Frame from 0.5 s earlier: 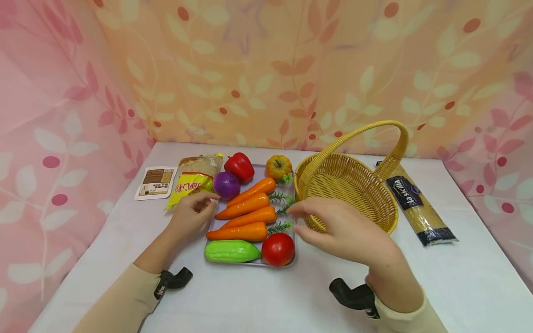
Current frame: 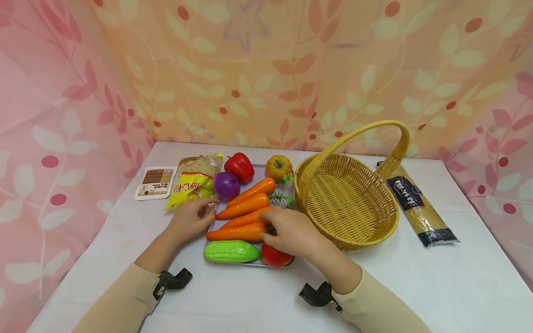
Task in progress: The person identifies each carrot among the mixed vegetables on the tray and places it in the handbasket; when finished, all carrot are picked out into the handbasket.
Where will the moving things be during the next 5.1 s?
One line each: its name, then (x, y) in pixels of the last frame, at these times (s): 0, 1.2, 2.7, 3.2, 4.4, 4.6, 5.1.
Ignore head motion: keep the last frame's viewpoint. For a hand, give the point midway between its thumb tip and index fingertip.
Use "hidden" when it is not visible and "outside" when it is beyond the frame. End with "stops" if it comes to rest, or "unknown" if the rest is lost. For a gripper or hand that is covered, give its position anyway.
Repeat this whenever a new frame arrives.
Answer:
orange toy carrot: (240, 232) (288, 213) (350, 188) (346, 191) (342, 203) stops
right hand: (258, 231) (305, 218) (360, 199) (358, 205) (290, 218) (268, 226) (267, 214)

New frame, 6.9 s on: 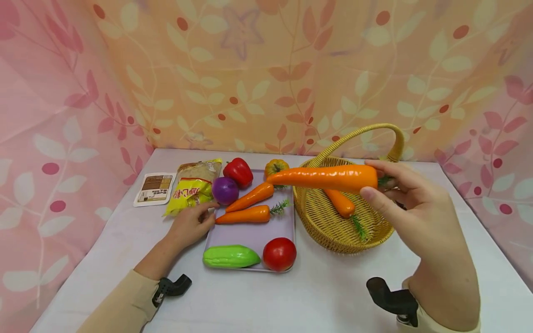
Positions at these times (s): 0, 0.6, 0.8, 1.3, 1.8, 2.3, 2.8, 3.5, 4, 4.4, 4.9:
orange toy carrot: (329, 177) (405, 162) (394, 165) (355, 182) (347, 192) (329, 203) (325, 202) stops
right hand: (366, 178) (445, 166) (426, 170) (377, 183) (367, 199) (344, 216) (338, 211) (342, 197) (298, 216) (261, 223) (261, 214)

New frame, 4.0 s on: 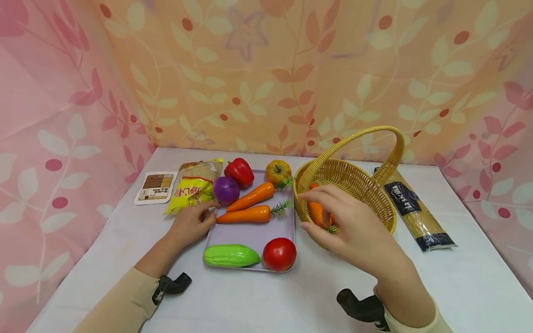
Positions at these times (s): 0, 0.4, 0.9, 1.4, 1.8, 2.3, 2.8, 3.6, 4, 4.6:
orange toy carrot: (247, 216) (247, 216) (246, 216) (248, 218) (251, 220) (267, 217) (324, 202) (385, 179) (351, 184) (337, 195)
right hand: (300, 215) (262, 222) (262, 214) (265, 217) (260, 222) (283, 220) (353, 211) (409, 185) (369, 184) (349, 205)

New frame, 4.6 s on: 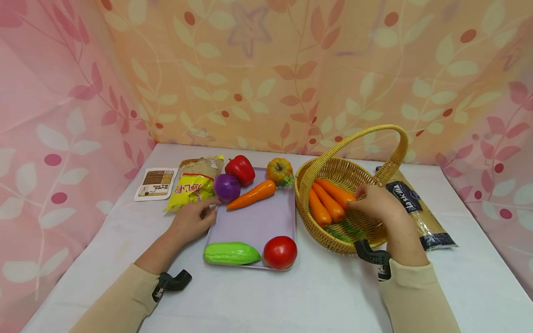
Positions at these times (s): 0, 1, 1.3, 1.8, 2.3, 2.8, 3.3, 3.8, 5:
orange toy carrot: (255, 194) (255, 194) (255, 194) (255, 194) (253, 195) (249, 206) (253, 213) (263, 223) (359, 182)
right hand: (351, 205) (349, 188) (324, 199) (251, 210) (257, 200) (256, 204) (268, 213) (274, 221) (375, 180)

